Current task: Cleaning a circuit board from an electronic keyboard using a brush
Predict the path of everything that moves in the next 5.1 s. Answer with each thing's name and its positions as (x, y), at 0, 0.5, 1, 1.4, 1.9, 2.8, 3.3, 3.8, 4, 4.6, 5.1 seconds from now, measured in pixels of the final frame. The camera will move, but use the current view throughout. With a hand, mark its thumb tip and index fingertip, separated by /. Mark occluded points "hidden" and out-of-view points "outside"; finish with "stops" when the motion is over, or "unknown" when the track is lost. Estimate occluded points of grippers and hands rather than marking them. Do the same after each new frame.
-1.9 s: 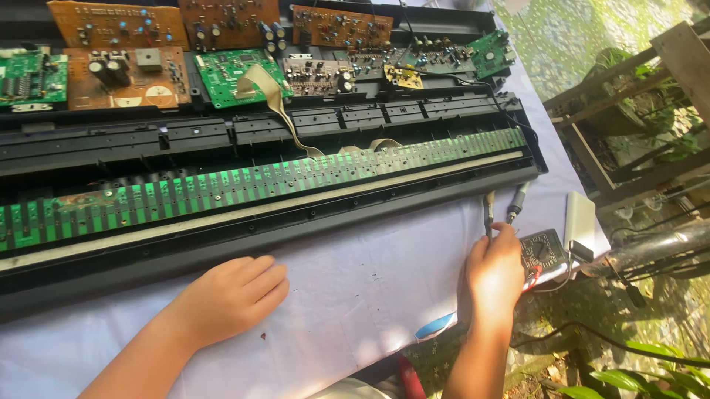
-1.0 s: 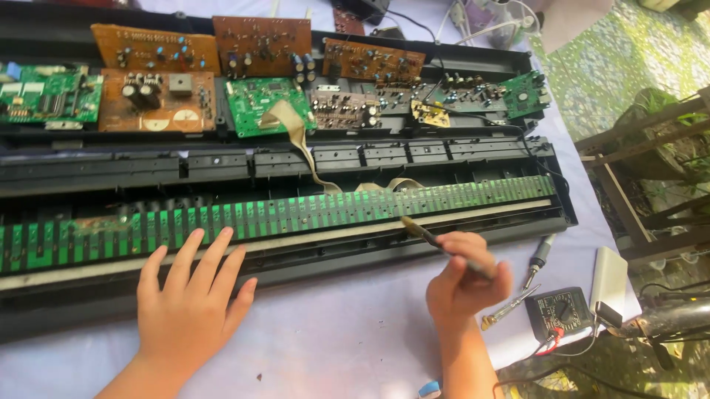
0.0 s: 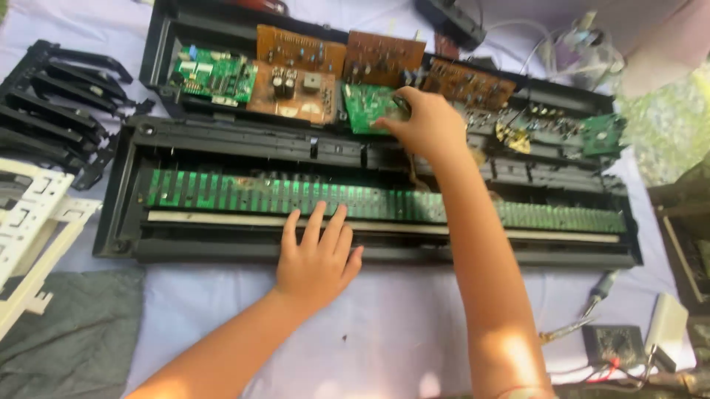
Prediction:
small black-handled paintbrush: (404, 105) (428, 158) (442, 246) (443, 239) (457, 245) (490, 247) (440, 276) (451, 265) (454, 265) (476, 225) (452, 254)
square green circuit board with ribbon cable: (374, 109) (373, 139) (363, 251) (372, 258) (358, 251) (346, 218) (352, 219) (364, 221) (367, 222) (369, 218) (366, 212)
left hand: (360, 249)/(346, 230) (352, 257)/(342, 239) (356, 252)/(353, 221) (375, 258)/(360, 223) (388, 235)/(390, 238) (354, 179)/(370, 185) (363, 175)/(360, 172) (366, 200)/(374, 185) (370, 202)/(378, 187) (366, 201)/(376, 182) (361, 196)/(371, 174)
right hand: (379, 124)/(394, 101) (426, 155)/(414, 148) (432, 246)/(418, 263) (438, 240)/(416, 249) (452, 240)/(427, 234) (495, 250)/(478, 230) (424, 254)/(417, 230) (436, 244)/(417, 223) (437, 241)/(418, 221) (489, 246)/(481, 234) (461, 272)/(441, 275)

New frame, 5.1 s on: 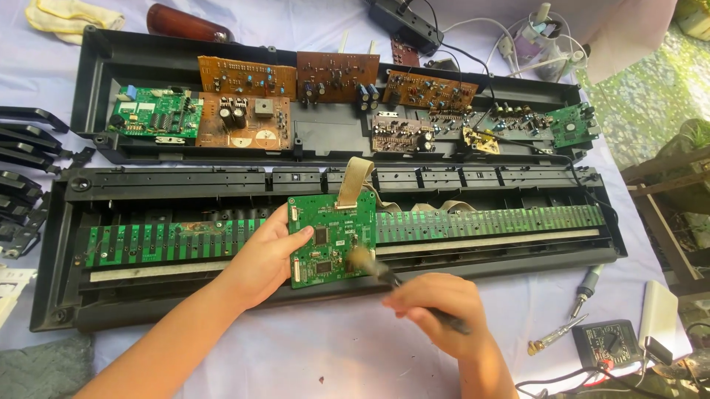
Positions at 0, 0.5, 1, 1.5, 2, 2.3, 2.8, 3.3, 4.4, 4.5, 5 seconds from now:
small black-handled paintbrush: (404, 288) (413, 290) (422, 284) (403, 285) (403, 269) (408, 267) (439, 225) (412, 251) (402, 301) (390, 293) (403, 312)
left hand: (312, 229)/(323, 203) (315, 230)/(327, 206) (313, 231)/(324, 201) (313, 231)/(324, 207) (314, 234)/(321, 200) (311, 228)/(314, 196) (300, 223)/(310, 199) (294, 220)/(303, 195) (300, 220)/(317, 199) (299, 219)/(319, 197) (299, 220)/(311, 195)
right hand: (412, 310)/(397, 311) (448, 311)/(404, 306) (482, 317)/(425, 289) (448, 305)/(399, 306) (452, 302)/(400, 290) (450, 300)/(404, 286) (483, 228)/(443, 235) (440, 253)/(401, 275) (410, 315)/(383, 320) (416, 316)/(382, 320) (402, 329)/(383, 330)

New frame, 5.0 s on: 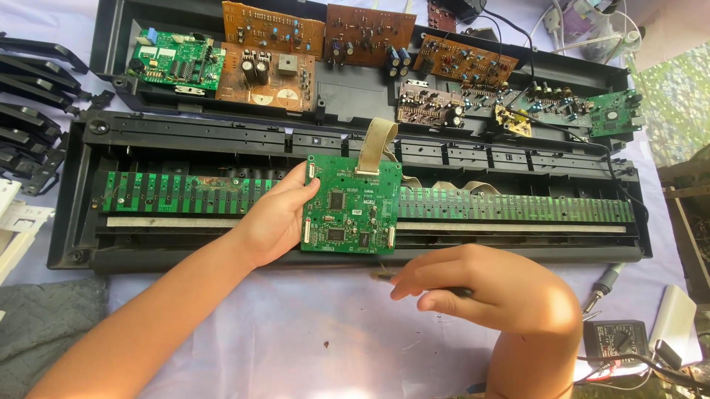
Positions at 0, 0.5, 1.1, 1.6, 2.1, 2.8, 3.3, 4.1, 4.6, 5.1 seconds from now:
small black-handled paintbrush: (422, 285) (420, 268) (408, 269) (422, 213) (421, 219) (423, 230) (405, 242) (397, 262) (398, 278) (384, 282)
left hand: (317, 182)/(331, 159) (323, 199)/(331, 177) stops
right hand: (421, 302)/(398, 301) (425, 302)/(397, 289) (422, 298)/(394, 291) (432, 238)/(403, 229) (425, 250)/(400, 247) (431, 259)/(406, 260) (409, 279)/(384, 274) (416, 302)/(379, 287) (405, 316)/(374, 304) (386, 329)/(367, 317)

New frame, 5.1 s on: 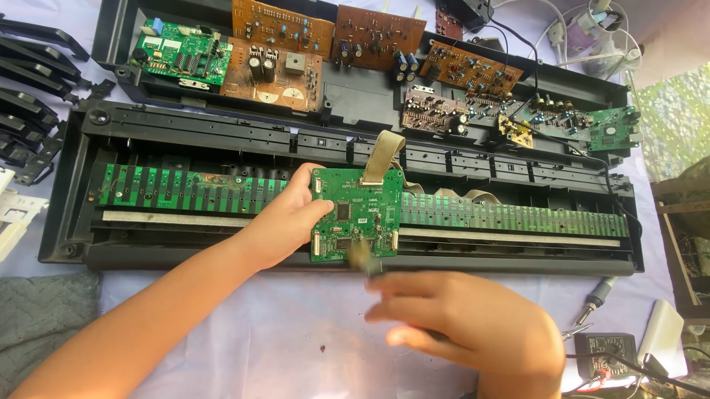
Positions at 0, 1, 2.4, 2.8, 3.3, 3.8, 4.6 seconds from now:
small black-handled paintbrush: (393, 289) (392, 280) (380, 290) (370, 232) (378, 277) (374, 251) (350, 252)
left hand: (326, 203)/(335, 184) (328, 204)/(337, 184) (324, 201)/(348, 177) (328, 206)/(352, 167) (327, 205)/(354, 169) (325, 208)/(350, 169) (310, 167)/(353, 162)
right hand: (396, 338)/(373, 324) (405, 316)/(374, 304) (389, 322)/(368, 316) (364, 287)/(358, 266) (389, 312)/(370, 303) (370, 303)/(366, 287) (358, 304)/(342, 292)

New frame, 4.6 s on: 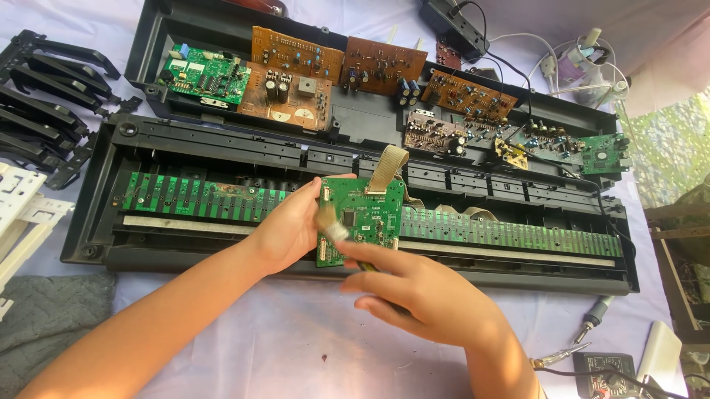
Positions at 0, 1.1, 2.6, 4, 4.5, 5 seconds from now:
small black-handled paintbrush: (357, 255) (350, 310) (375, 208) (408, 213) (390, 237) (369, 235)
left hand: (320, 178)/(359, 176) (327, 183)/(357, 174) (326, 182)/(355, 171) (343, 209)/(359, 173) (342, 208)/(358, 174) (328, 197)/(351, 175)
right hand: (364, 302)/(348, 292) (344, 363)/(351, 348) (369, 267)/(356, 252) (418, 205)/(409, 202) (389, 242)/(379, 247) (368, 266)/(359, 272)

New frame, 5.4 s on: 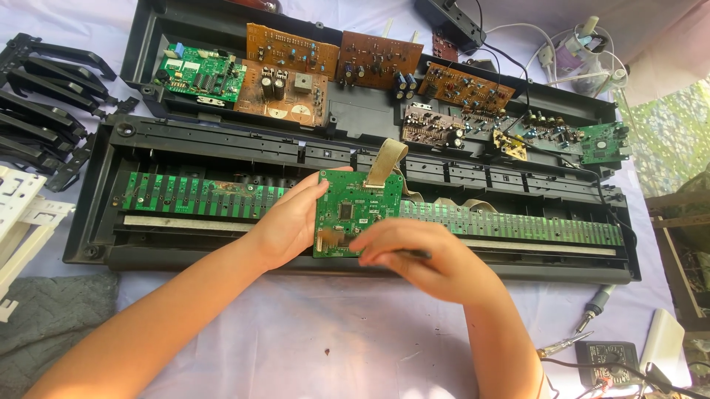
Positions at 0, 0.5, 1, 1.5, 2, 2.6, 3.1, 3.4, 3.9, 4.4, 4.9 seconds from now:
small black-handled paintbrush: (372, 246) (360, 262) (392, 199) (375, 264) (383, 237) (391, 202) (411, 238) (454, 175) (452, 172) (440, 206) (436, 281)
left hand: (321, 186)/(342, 171) (321, 172)/(353, 169) (333, 181)/(357, 164) (328, 179)/(356, 164) (326, 178)/(353, 164) (334, 180)/(359, 161) (328, 181)/(354, 166) stops
right hand: (377, 254)/(362, 262) (365, 293)/(343, 292) (394, 230)/(373, 228) (379, 267)/(360, 270) (384, 262)/(366, 266) (395, 229)/(370, 235) (419, 242)/(402, 252) (483, 166)/(464, 162) (492, 147)/(477, 158) (445, 206)/(435, 219) (424, 287)/(430, 306)

